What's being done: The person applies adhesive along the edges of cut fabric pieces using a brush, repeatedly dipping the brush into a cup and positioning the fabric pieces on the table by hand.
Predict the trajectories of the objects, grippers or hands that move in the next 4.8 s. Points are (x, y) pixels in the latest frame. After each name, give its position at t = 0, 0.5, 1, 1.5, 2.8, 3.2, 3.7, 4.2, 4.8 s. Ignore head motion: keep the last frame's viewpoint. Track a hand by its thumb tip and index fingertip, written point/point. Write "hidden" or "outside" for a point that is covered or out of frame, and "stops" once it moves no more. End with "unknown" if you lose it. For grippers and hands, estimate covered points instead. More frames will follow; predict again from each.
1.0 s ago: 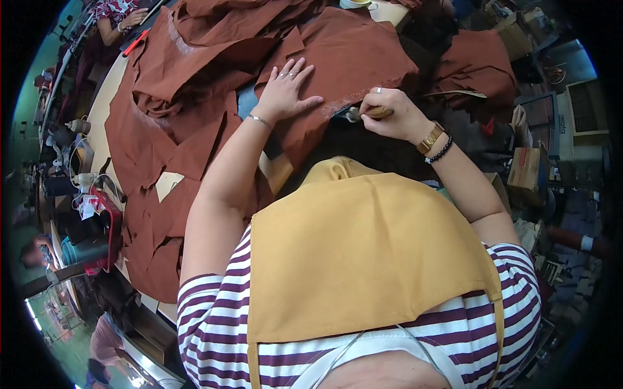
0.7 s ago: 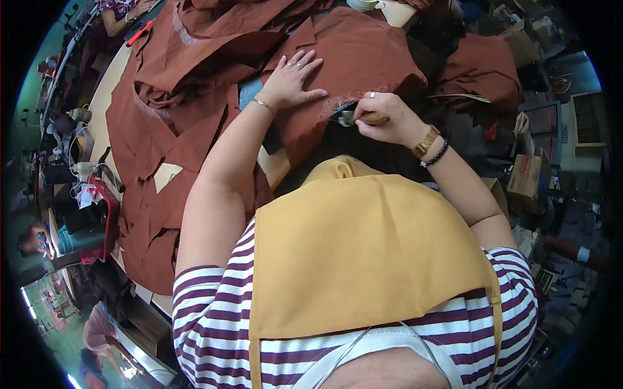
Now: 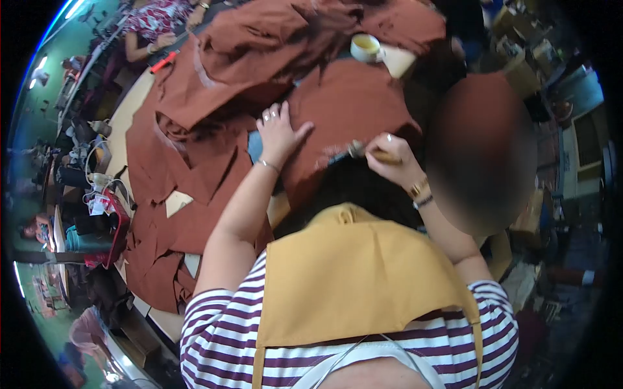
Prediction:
wooden-handled brush: (375, 153) (450, 148) (472, 129) (411, 84) (344, 100) (430, 130) (431, 117) (407, 136) (459, 121)
rust-brown fabric piece: (346, 112) (356, 109) outside (261, 53) stops
rust-brown fabric piece: (206, 173) (206, 173) (206, 173) (206, 173) (247, 155) (324, 140) (343, 143) (382, 146) (385, 137)
left hand: (310, 125)/(285, 103) (322, 97)/(314, 95) outside (277, 169)/(256, 144) (323, 125)/(321, 118) (303, 156)/(288, 135) (293, 125)/(279, 117) (364, 160)/(364, 141) (276, 175)/(273, 167)
right hand: (371, 156)/(375, 153) (444, 147)/(445, 145) (467, 125)/(466, 124) (405, 84)/(404, 82) (326, 138)/(337, 111) (414, 138)/(425, 130) (405, 127)/(422, 122) (400, 154)/(403, 144) (440, 131)/(453, 124)

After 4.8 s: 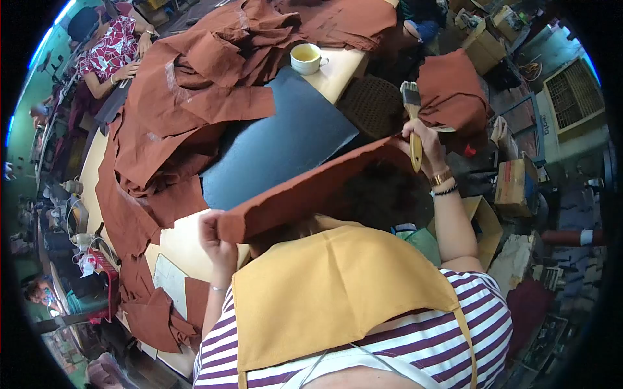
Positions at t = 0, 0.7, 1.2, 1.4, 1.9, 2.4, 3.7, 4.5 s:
wooden-handled brush: (414, 126) (314, 39) (334, 32) (334, 60) (390, 119) (357, 137) (358, 140) (367, 154)
rust-brown fabric piece: (311, 190) (284, 145) (283, 148) (281, 149) (294, 153) hidden (287, 146) (277, 155)
left hand: (229, 224)/(223, 218) (277, 177)/(258, 151) (280, 185)/(255, 158) (283, 186)/(254, 160) (294, 169)/(277, 134) unknown
right hand: (394, 142)/(407, 132) (305, 49)/(314, 43) (327, 34)/(330, 34) (327, 70)/(328, 64) (390, 115)/(387, 113) (352, 140)/(354, 138) (355, 143)/(355, 139) (361, 156)/(363, 151)

